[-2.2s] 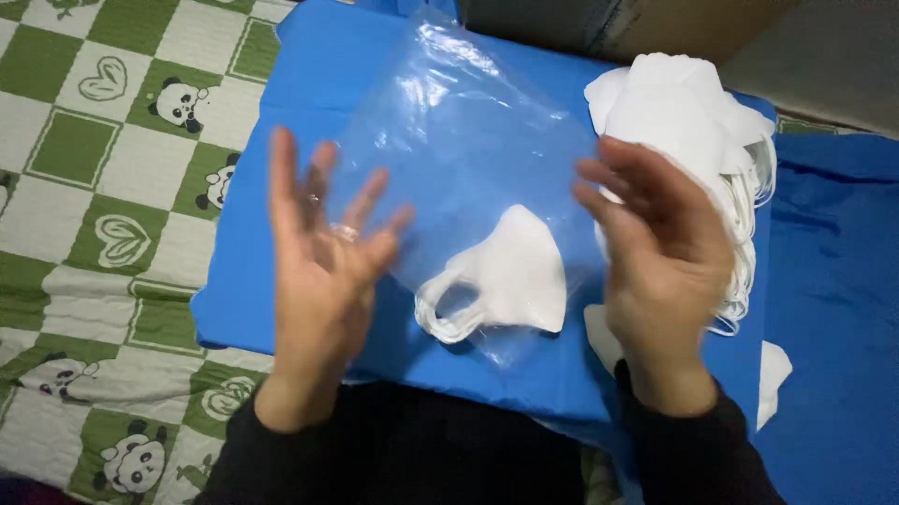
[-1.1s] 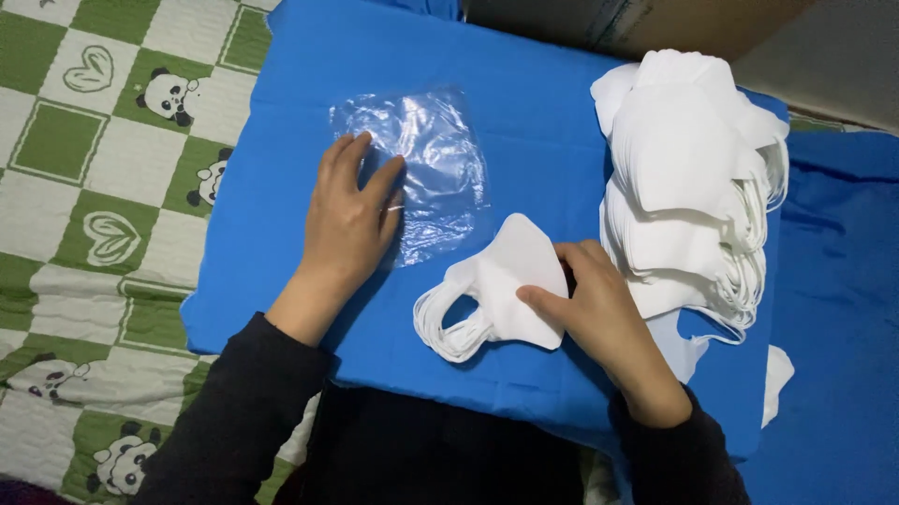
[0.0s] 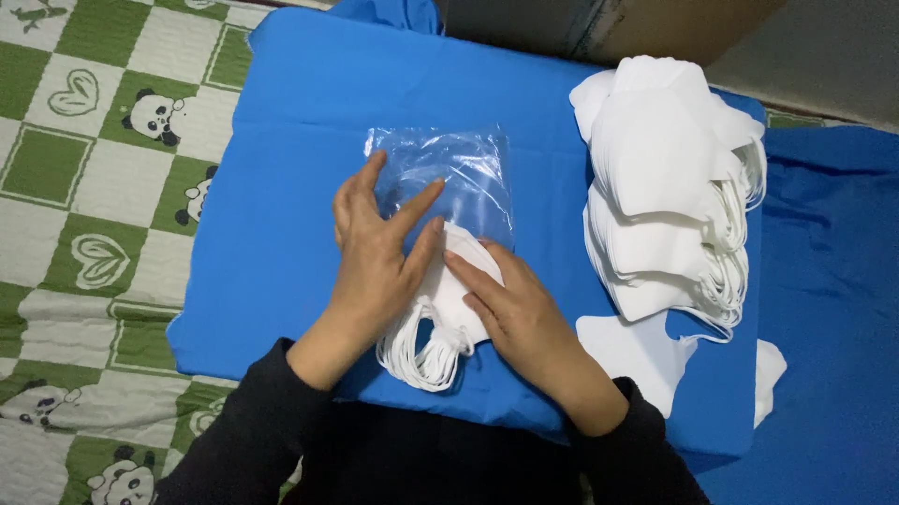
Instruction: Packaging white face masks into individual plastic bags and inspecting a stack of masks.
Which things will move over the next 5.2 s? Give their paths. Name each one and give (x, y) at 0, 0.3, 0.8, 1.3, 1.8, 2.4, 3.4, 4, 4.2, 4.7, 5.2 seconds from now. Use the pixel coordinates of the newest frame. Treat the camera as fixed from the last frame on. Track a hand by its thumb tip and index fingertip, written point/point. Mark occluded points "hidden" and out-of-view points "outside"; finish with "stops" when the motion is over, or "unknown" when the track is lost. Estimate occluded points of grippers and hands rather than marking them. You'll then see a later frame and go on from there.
clear plastic bag: (442, 182) (446, 182) (427, 183) (425, 186) (423, 191) (415, 203) (409, 242) (421, 245) (428, 248) stops
small stack of white masks: (447, 297) (452, 290) (442, 291) (440, 291) (436, 284) (447, 252) (428, 232) (434, 224) (437, 224) stops
left hand: (438, 222)/(444, 185) (444, 256)/(432, 190) (441, 283)/(414, 225) (426, 268)/(411, 220) (396, 269)/(398, 259) (391, 301)/(385, 254) (434, 347)/(439, 315) (428, 356)/(434, 315) (411, 345)/(381, 281) (392, 276)/(395, 225) (410, 278)/(396, 223)
right hand: (466, 298)/(446, 256) (470, 292)/(454, 246) (461, 292)/(452, 240) (492, 332)/(450, 260) (471, 286)/(441, 246) (463, 254)/(415, 229) (451, 251)/(383, 219) (445, 254)/(389, 214) (464, 278)/(415, 230) (474, 271)/(435, 219) (466, 270)/(428, 220)

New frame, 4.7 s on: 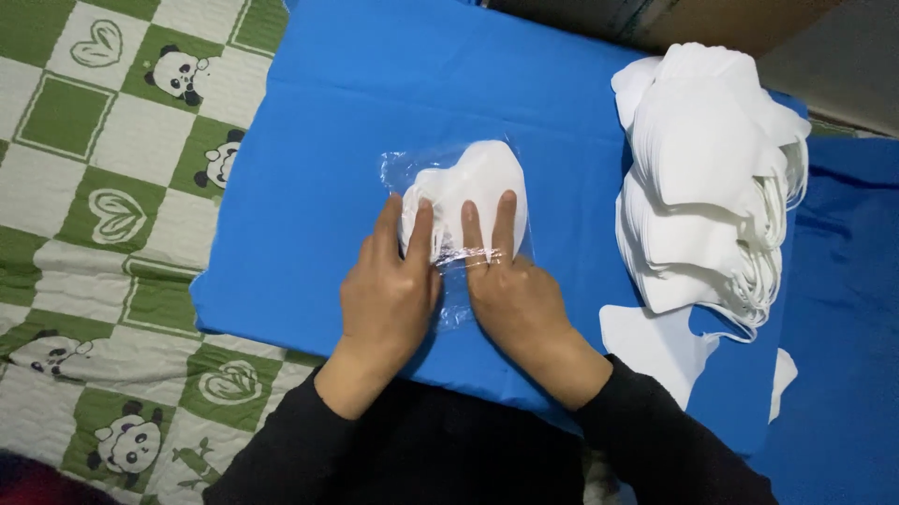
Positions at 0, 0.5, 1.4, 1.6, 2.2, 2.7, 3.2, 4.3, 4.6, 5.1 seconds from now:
clear plastic bag: (458, 224) (461, 224) (471, 231) (472, 233) (473, 234) (473, 232) (473, 223) (471, 228) (470, 249) (471, 292)
small stack of white masks: (471, 201) (472, 200) (480, 210) (482, 211) (483, 211) (484, 209) (485, 211) (483, 221) (482, 238) (487, 286)
left hand: (418, 256)/(427, 203) (436, 260)/(428, 201) (444, 301)/(419, 257) (426, 281)/(426, 239) (425, 275)/(431, 255) (435, 297)/(455, 267) (436, 294)/(425, 292) (446, 273)/(426, 230) (434, 296)/(436, 264) (424, 343)/(441, 308)
right hand: (502, 258)/(468, 200) (493, 256)/(461, 201) (504, 318)/(467, 277) (461, 350)/(452, 310) (485, 355)/(475, 319) (536, 325)/(523, 289) (545, 281)/(538, 275) (537, 253)/(545, 233) (548, 264)/(577, 212) (528, 330)/(518, 300)

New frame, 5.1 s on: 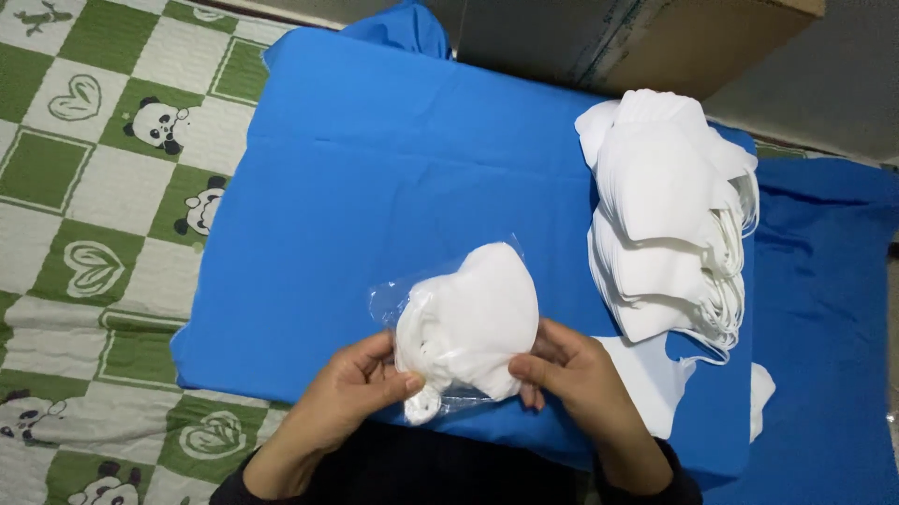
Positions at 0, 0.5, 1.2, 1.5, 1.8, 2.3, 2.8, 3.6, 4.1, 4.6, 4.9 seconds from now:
clear plastic bag: (457, 330) (343, 301) hidden hidden hidden hidden hidden hidden hidden hidden hidden
small stack of white masks: (472, 323) (343, 291) hidden hidden hidden hidden hidden hidden hidden hidden hidden
white face mask: (652, 379) (652, 379) (652, 379) (652, 379) (639, 371) (641, 362) (565, 387) (483, 244) stops
white face mask: (660, 180) (660, 180) (660, 180) (660, 180) (660, 180) (660, 180) (660, 180) (660, 180) (660, 180) (661, 157) (660, 156)
left hand: (414, 384)/(428, 347) (277, 374)/(290, 344) (212, 338)/(200, 329) (211, 384)/(205, 375) (149, 360)/(116, 334) (470, 378)/(476, 348) (527, 440)/(512, 309) (410, 250)/(409, 229) (408, 252)/(408, 230) (411, 255)/(410, 241) (415, 255)/(412, 237)
right hand: (514, 363)/(502, 334) (534, 350)/(536, 294) (532, 383)/(529, 355) (601, 409)/(600, 377) (609, 432)/(639, 388) (631, 413)/(635, 366) (593, 435)/(607, 378) (514, 255)/(507, 233) (516, 258)/(512, 236) (612, 193)/(660, 155) (612, 207)/(646, 170)

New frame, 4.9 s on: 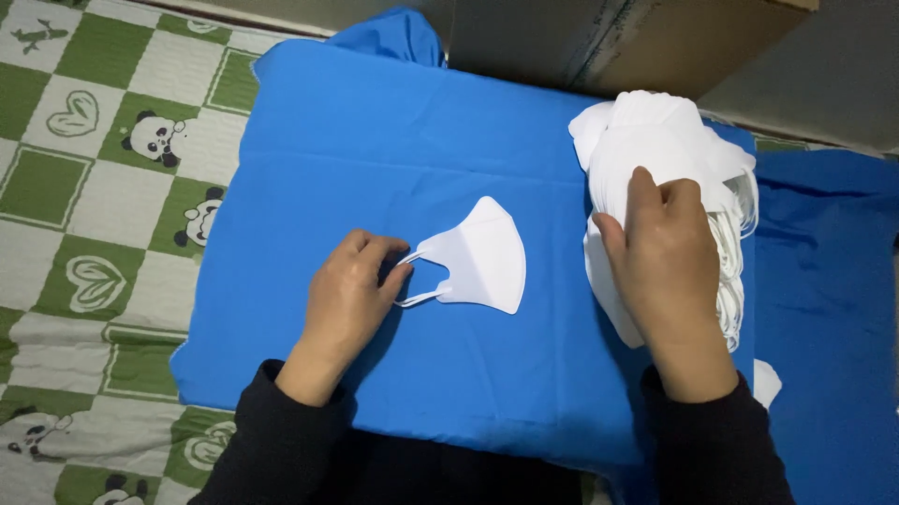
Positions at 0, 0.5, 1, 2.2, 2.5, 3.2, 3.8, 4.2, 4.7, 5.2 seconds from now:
white face mask: (478, 258) (480, 258) (486, 206) hidden hidden hidden hidden hidden hidden hidden
white face mask: (650, 163) (690, 161) (516, 254) (476, 262) (476, 261) (477, 262) (477, 262) (477, 262) (477, 262) hidden
white face mask: hidden hidden (647, 188) (647, 188) (647, 188) (647, 188) (677, 167) (648, 206) (493, 250) (479, 260)
left hand: (404, 269)/(401, 251) (410, 269)/(399, 247) (413, 302)/(418, 200) (400, 279)/(410, 250) (406, 275)/(413, 253) (416, 268)/(409, 238) (415, 268)/(412, 241) (416, 289)/(405, 218) (419, 279)/(412, 231) (409, 274)/(418, 247)
right hand: (602, 217)/(636, 180) (668, 202)/(671, 186) (565, 304)/(565, 273) (514, 284)/(507, 251) (512, 283)/(505, 253) (602, 218)/(658, 168) (657, 208)/(660, 196) (700, 263)/(701, 249) (540, 273)/(548, 231) (522, 275)/(513, 248)

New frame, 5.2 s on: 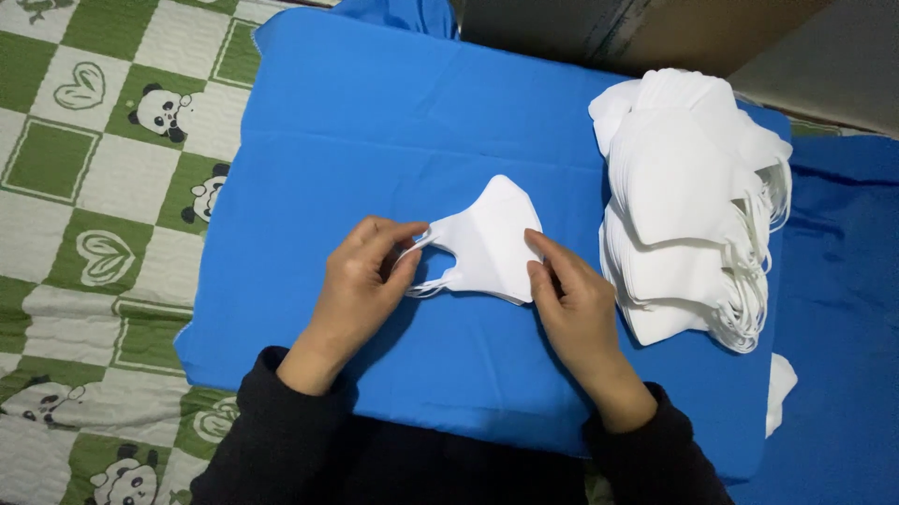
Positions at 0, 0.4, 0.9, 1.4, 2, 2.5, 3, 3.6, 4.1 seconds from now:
white face mask: (676, 175) (676, 175) (676, 175) (677, 152) (706, 147) (550, 282) (501, 240) (487, 242) (488, 245)
left hand: (416, 255)/(425, 227) (414, 260)/(421, 230) (418, 256)/(417, 225) (476, 367)/(479, 338) (470, 355)/(476, 336) (453, 345)/(418, 243) (417, 254)/(412, 218) (413, 260)/(415, 234) (415, 264)/(410, 232)
right hand: (534, 259)/(527, 230) (531, 265)/(528, 234) (543, 267)/(546, 234) (628, 205)/(681, 151) (673, 201)/(689, 175) (617, 339)/(661, 291) (541, 262)/(537, 233) (528, 262)/(523, 234) (525, 265)/(526, 235)

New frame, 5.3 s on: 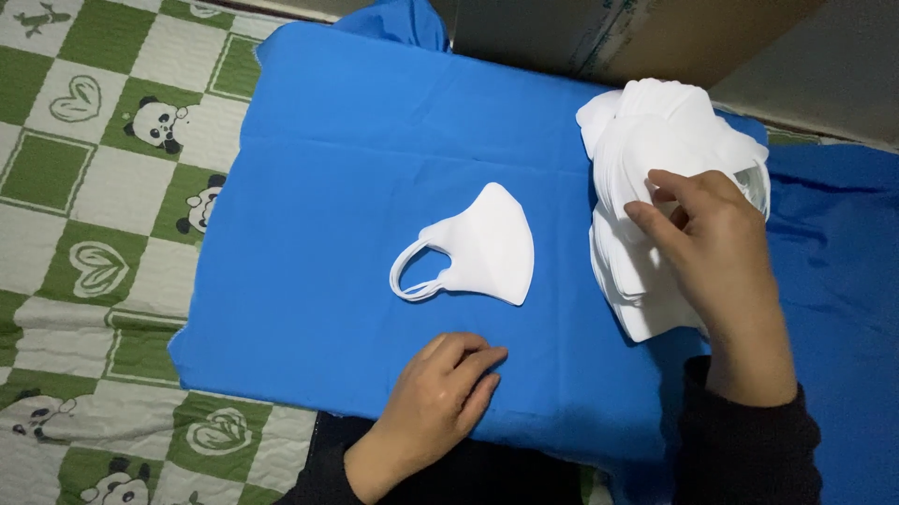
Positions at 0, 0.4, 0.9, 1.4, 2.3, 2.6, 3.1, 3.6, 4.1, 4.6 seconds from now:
white face mask: (674, 157) (682, 150) (529, 297) (494, 243) (486, 247) stops
white face mask: hidden hidden (650, 177) (650, 177) (650, 177) (650, 177) (650, 177) (661, 158) (660, 201) (496, 261)
left hand: (495, 378)/(501, 355) (494, 376)/(503, 353) (472, 353)/(433, 249) (417, 255)/(423, 221) (418, 271)/(416, 239) (410, 264)/(413, 238) (489, 381)/(497, 353) (496, 382)/(504, 357) (493, 381)/(499, 350) (432, 304)/(426, 257)
right hand: (637, 206)/(659, 180) (673, 185)/(675, 178) (589, 337)/(595, 302) (531, 273)/(533, 237) (517, 277)/(520, 244) (519, 276)/(522, 245) (618, 223)/(652, 178) (639, 205)/(661, 174) (707, 256)/(733, 179) (539, 297)/(534, 252)

